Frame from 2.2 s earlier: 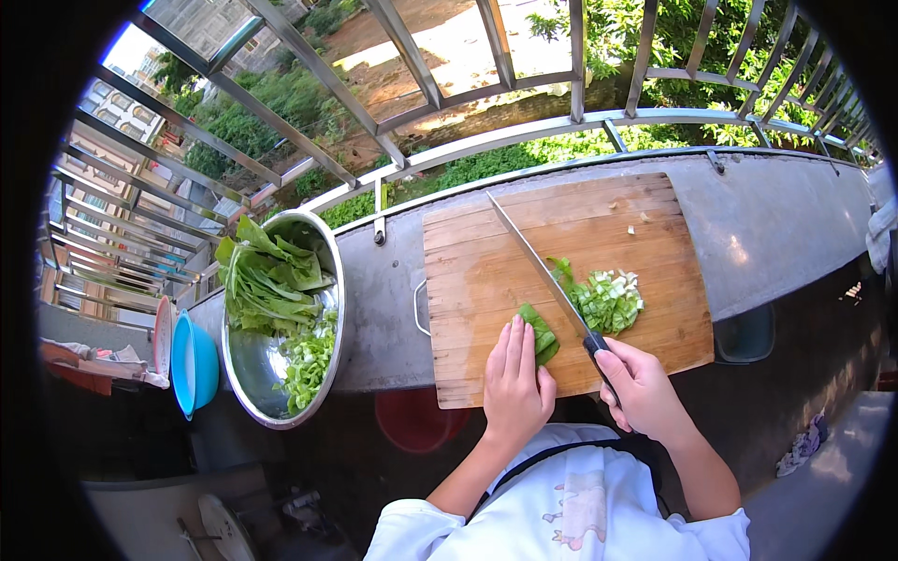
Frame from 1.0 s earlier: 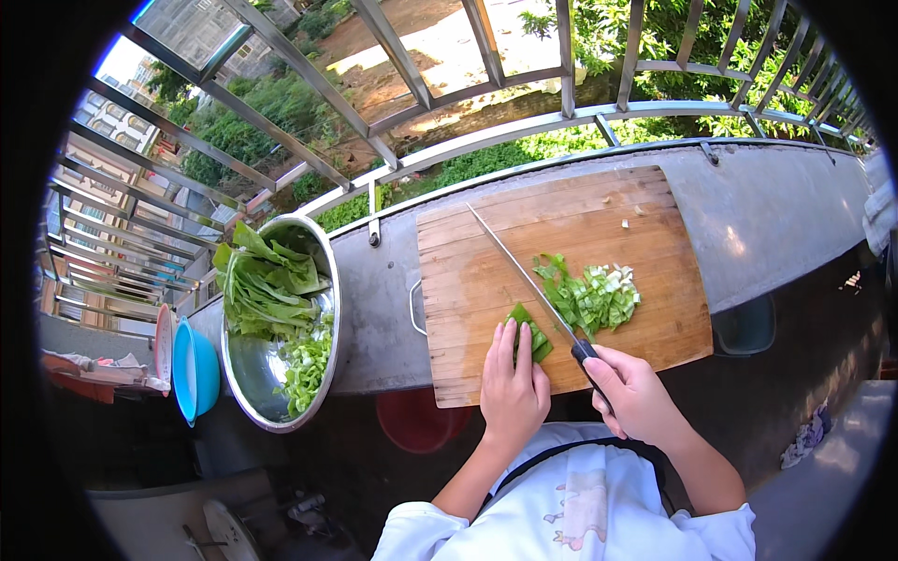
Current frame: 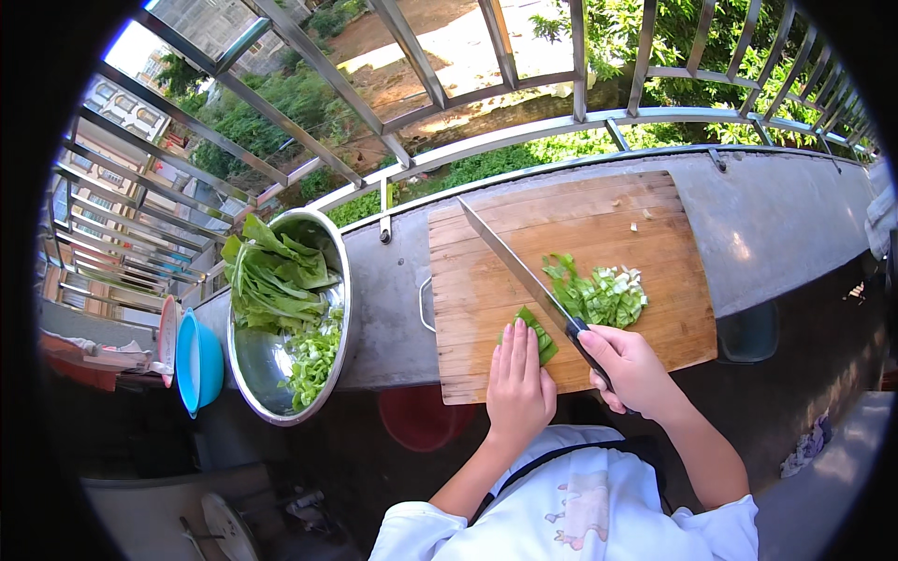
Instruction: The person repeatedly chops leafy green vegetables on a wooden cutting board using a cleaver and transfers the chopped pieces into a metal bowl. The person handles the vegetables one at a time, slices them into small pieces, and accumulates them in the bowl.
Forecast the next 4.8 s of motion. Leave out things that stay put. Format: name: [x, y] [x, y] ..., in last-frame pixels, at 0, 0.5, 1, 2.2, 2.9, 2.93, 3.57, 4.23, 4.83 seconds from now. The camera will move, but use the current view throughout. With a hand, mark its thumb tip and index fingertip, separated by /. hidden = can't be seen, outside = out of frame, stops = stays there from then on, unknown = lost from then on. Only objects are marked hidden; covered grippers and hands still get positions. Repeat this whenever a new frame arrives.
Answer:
steel cleaver with black handle: [536, 290] [553, 335] [545, 343] [543, 347] [540, 310] [542, 315] [525, 334] [532, 334] [506, 322]
left hand: [540, 369]/[529, 330] [537, 369]/[526, 330] [539, 372]/[527, 332] [536, 378]/[524, 340] [535, 379]/[523, 344] [534, 380]/[523, 345] [539, 381]/[522, 346] [530, 383]/[514, 350] [534, 387]/[517, 355]
right hand: [583, 337]/[565, 343] [609, 407]/[589, 401] [595, 414]/[580, 404] [594, 418]/[578, 411] [592, 373]/[574, 371] [597, 382]/[578, 376] [574, 399]/[558, 396] [590, 404]/[571, 396] [554, 376]/[539, 380]

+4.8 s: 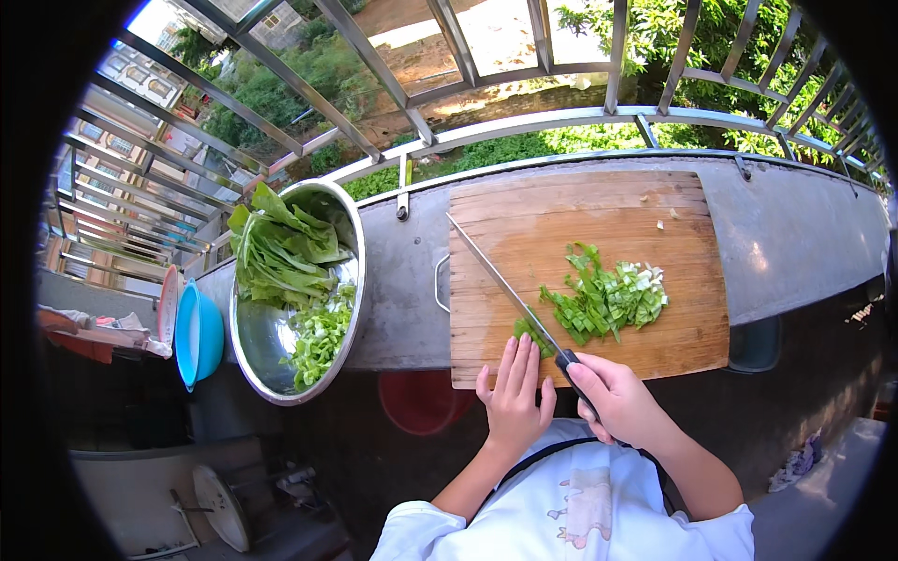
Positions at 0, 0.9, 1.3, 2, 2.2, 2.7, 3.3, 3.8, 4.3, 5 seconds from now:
steel cleaver with black handle: [526, 311] [527, 344] [525, 306] [724, 293] [691, 299] [616, 321] [614, 322] [592, 295] [349, 273] [296, 307]
small batch of leafy greens: [533, 337] [528, 337] [594, 297] [594, 297] [594, 297] [580, 299] [576, 287] [541, 251] [297, 272] [315, 348]
left hand: [546, 379]/[531, 346] [535, 384]/[527, 350] [537, 382]/[527, 348] [496, 349]/[488, 313] [501, 328]/[485, 296] [568, 297]/[531, 263] [612, 302]/[591, 261] [577, 265]/[554, 222] [307, 267]/[271, 251] [302, 341]/[287, 332]
right hand: [573, 371]/[554, 373] [577, 415]/[563, 406] [581, 356]/[560, 359] [756, 360]/[726, 348] [732, 363]/[698, 359] [670, 370]/[628, 378] [664, 370]/[621, 379] [662, 333]/[612, 351] [425, 258]/[404, 309] [335, 268]/[345, 306]

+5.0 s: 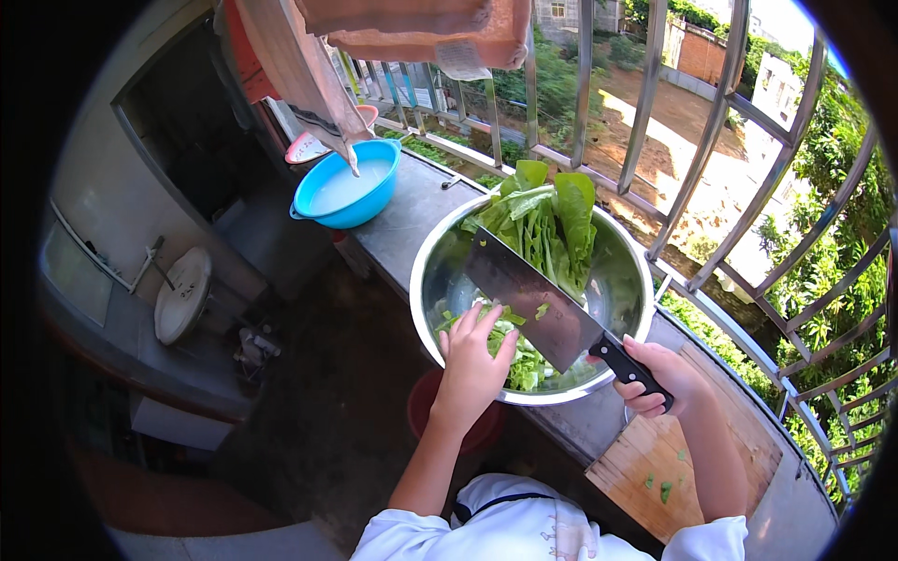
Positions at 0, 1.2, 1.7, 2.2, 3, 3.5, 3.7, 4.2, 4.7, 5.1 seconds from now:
steel cleaver with black handle: [550, 314] [717, 376] [725, 514] [672, 503] [655, 491] [664, 417] [625, 374] [559, 335] [700, 320] [747, 362]
left hand: [513, 336]/[497, 309] [601, 403]/[619, 382] [672, 458]/[680, 451] [623, 470]/[640, 444] [629, 465]/[642, 452] [589, 434]/[635, 410] [543, 388]/[591, 365] [463, 347]/[502, 315] [489, 274]/[517, 261] [515, 254]/[542, 253]
right hand: [628, 336]/[591, 358] [759, 438]/[718, 434] outside/[701, 555] [676, 559]/[652, 550] [666, 548]/[638, 541] [705, 488]/[661, 486] [691, 442]/[643, 448] [639, 389]/[593, 400] [748, 394]/[704, 389] [775, 443]/[740, 427]

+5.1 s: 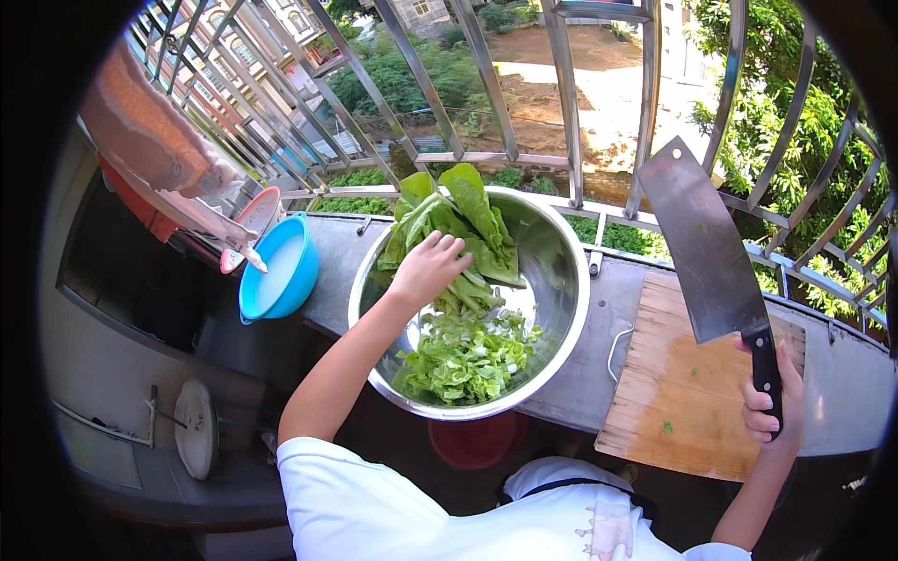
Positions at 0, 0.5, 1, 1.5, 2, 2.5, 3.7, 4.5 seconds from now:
steel cleaver with black handle: [716, 266] [735, 278] [741, 284] [789, 327] [807, 413] [795, 420] [784, 428] [783, 429]
bunch of long leafy greens with pale stems: [439, 245] [432, 233] [388, 210] [610, 232] [729, 402] [737, 408] [693, 378] [740, 391]
left hand: [441, 268]/[465, 255] [423, 233]/[435, 225] [374, 209]/[390, 186] [577, 241]/[617, 211] [713, 406]/[723, 380] [709, 439]/[765, 393] [668, 323]/[666, 312] [729, 418]/[746, 352]
right hand: [785, 336]/[739, 337] [796, 353]/[753, 349] [802, 360]/[760, 354] [823, 407]/[792, 394] [818, 469]/[795, 460] [804, 480]/[779, 476] [789, 478]/[767, 478] [776, 483]/[758, 477]

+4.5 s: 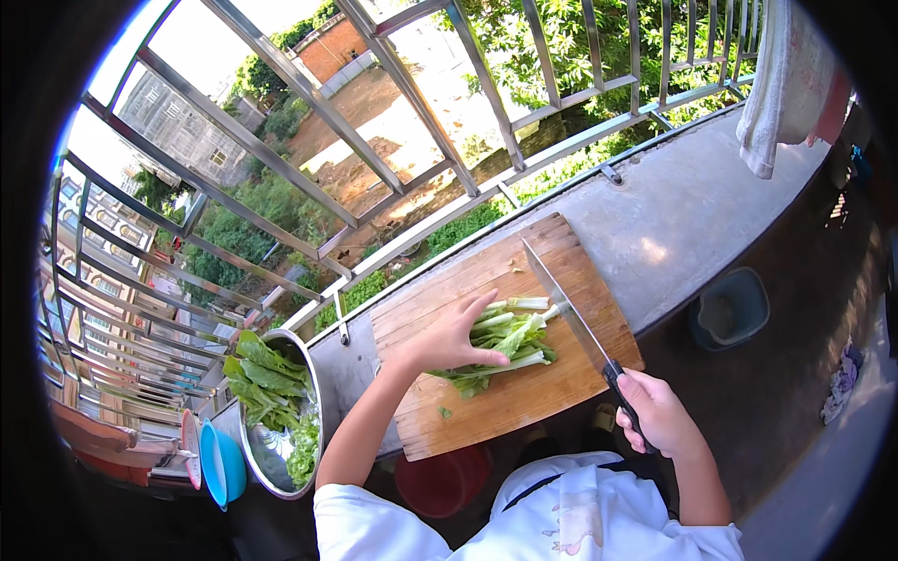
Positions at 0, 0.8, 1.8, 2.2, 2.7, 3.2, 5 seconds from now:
steel cleaver with black handle: [581, 327] [564, 343] [558, 351] [550, 373] [535, 359] [522, 317] [532, 342]
bunch of long leafy greens with pale stems: [484, 341] [473, 367] [474, 377] [470, 376] [470, 380] stops
left hand: [505, 365]/[494, 294] [492, 389]/[486, 334] [522, 372]/[504, 334] [524, 370]/[497, 335] [523, 369]/[505, 343] [522, 366]/[499, 339] [516, 367]/[497, 344]
right hand: [619, 379]/[602, 384] [612, 396]/[593, 396] [614, 429]/[600, 414] [602, 450]/[595, 433] [580, 424]/[576, 415] [570, 363]/[558, 368] [591, 406]/[578, 401]

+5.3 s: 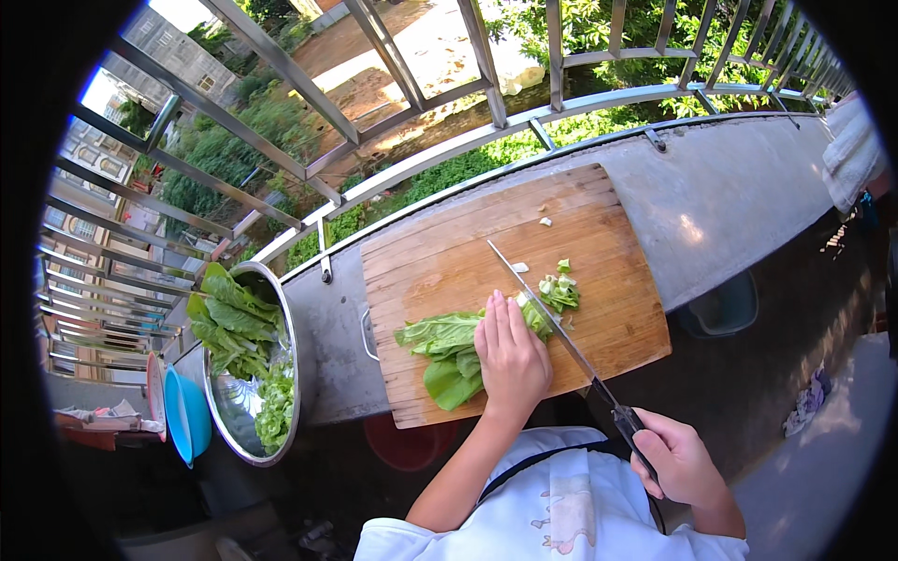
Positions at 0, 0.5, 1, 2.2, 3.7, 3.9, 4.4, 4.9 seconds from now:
steel cleaver with black handle: [568, 345] [561, 339] [509, 272] [562, 360] [552, 294] [558, 320] [539, 351] [512, 331]
left hand: [528, 333]/[510, 300] [528, 337]/[513, 302] [532, 335]/[514, 302] [522, 346]/[501, 306] [479, 335]/[476, 293] [494, 348]/[479, 298] [507, 349]/[475, 303] [502, 339]/[483, 309]
right hand: [633, 435]/[615, 419] [626, 420]/[606, 415] [560, 318]/[543, 328] [620, 447]/[604, 431] [623, 368]/[596, 359] [630, 404]/[605, 391] [608, 432]/[588, 417] [563, 395]/[551, 391]

